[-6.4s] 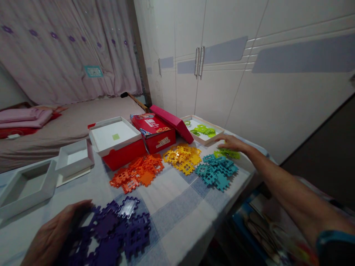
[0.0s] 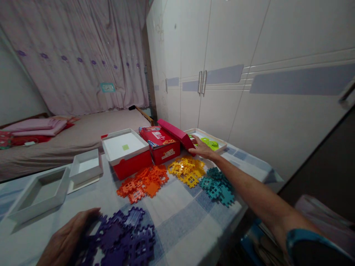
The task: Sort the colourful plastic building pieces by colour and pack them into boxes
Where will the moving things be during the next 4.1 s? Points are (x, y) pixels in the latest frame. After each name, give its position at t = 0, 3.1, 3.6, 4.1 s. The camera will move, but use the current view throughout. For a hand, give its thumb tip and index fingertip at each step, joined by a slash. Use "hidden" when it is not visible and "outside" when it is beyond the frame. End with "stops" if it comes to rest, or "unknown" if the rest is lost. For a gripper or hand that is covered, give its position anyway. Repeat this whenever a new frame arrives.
magenta box lid: (176, 133) (201, 135) stops
left hand: (85, 215)/(98, 213) (88, 216)/(98, 213) (91, 214)/(101, 212) (93, 214)/(100, 212)
right hand: (190, 150)/(189, 137) (210, 143)/(209, 144) (210, 140)/(209, 143) (212, 143)/(215, 140)

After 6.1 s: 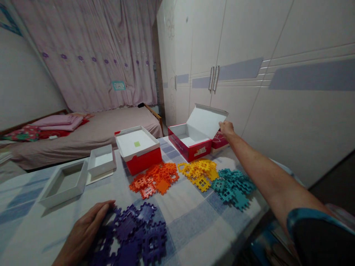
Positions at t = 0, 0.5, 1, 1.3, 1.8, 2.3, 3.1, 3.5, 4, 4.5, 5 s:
handful of yellow building pieces: (205, 169) (205, 169) (203, 171) (201, 171) (205, 163) (203, 131) (189, 142) stops
handful of yellow building pieces: (197, 173) (197, 173) (197, 173) (197, 173) (197, 173) (197, 173) (192, 181) (185, 177) (181, 176) (177, 181) (184, 176)
right hand: (217, 122)/(217, 124) (227, 135)/(234, 129) (202, 175)/(200, 160) (201, 177)/(197, 161) (205, 167)/(202, 159) (197, 127)/(204, 121) (194, 193)/(189, 165) (193, 183)/(190, 167) (184, 189)/(181, 168) (180, 189)/(179, 166) (187, 177)/(182, 166)

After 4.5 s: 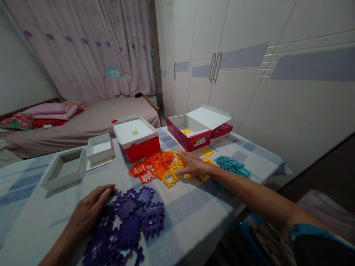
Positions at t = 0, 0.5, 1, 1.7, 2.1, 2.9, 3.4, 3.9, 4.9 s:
handful of yellow building pieces: (175, 167) (182, 163) (192, 135) (186, 131) stops
handful of yellow building pieces: hidden hidden (206, 163) (206, 161) (205, 162) (207, 152) (197, 123) hidden hidden
right hand: (178, 174)/(177, 154) (185, 164)/(180, 154) (191, 136)/(192, 128) (204, 161)/(202, 154) (204, 166)/(202, 161) (204, 151)/(205, 150) (196, 120)/(200, 116) (205, 182)/(200, 170) (199, 170)/(195, 164)

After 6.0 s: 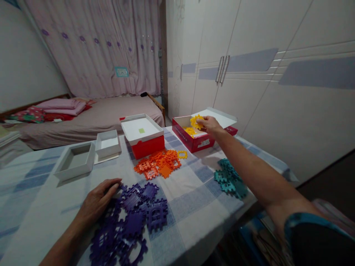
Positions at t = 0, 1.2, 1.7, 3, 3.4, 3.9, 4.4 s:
pile of teal building pieces: (231, 179) (231, 179) (231, 179) (222, 180) (218, 180) (214, 174) (210, 177)
right hand: (195, 122)/(198, 121) (186, 157)/(179, 149) (184, 154)/(180, 151) (230, 158)/(224, 155) (221, 182)/(228, 160) (204, 184)/(210, 164) (216, 161)/(216, 154)

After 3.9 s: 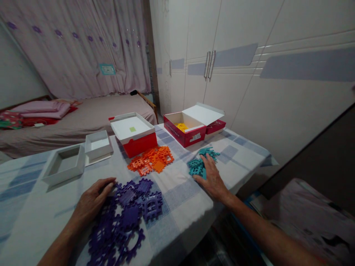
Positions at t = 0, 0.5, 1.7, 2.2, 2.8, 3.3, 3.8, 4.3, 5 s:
pile of teal building pieces: (202, 163) (200, 167) (191, 159) stops
white box lid with green sticker: (131, 127) (131, 127) (123, 124) (71, 159) (71, 165) (75, 165) (79, 164) (85, 163) (87, 164)
red box with white interior: (139, 144) (139, 144) (139, 144) (139, 144) (141, 132) (152, 133) stops
handful of orange building pieces: hidden hidden hidden hidden hidden (165, 159) (162, 161) (164, 161) (160, 124)
left hand: (114, 184)/(116, 180) (115, 183)/(118, 180) (105, 178)/(112, 173) (74, 182)/(75, 172) (69, 182)/(63, 171) (71, 181)/(67, 171) (75, 180)/(74, 169) (78, 179)/(81, 170) (80, 178)/(83, 170)
right hand: (196, 175)/(201, 157) (206, 153)/(207, 147) (132, 141)/(132, 142) (113, 154)/(110, 148) (150, 137)/(149, 138) (163, 139)/(161, 139) (159, 166)/(164, 149) (163, 164)/(165, 158) (154, 119)/(159, 118)

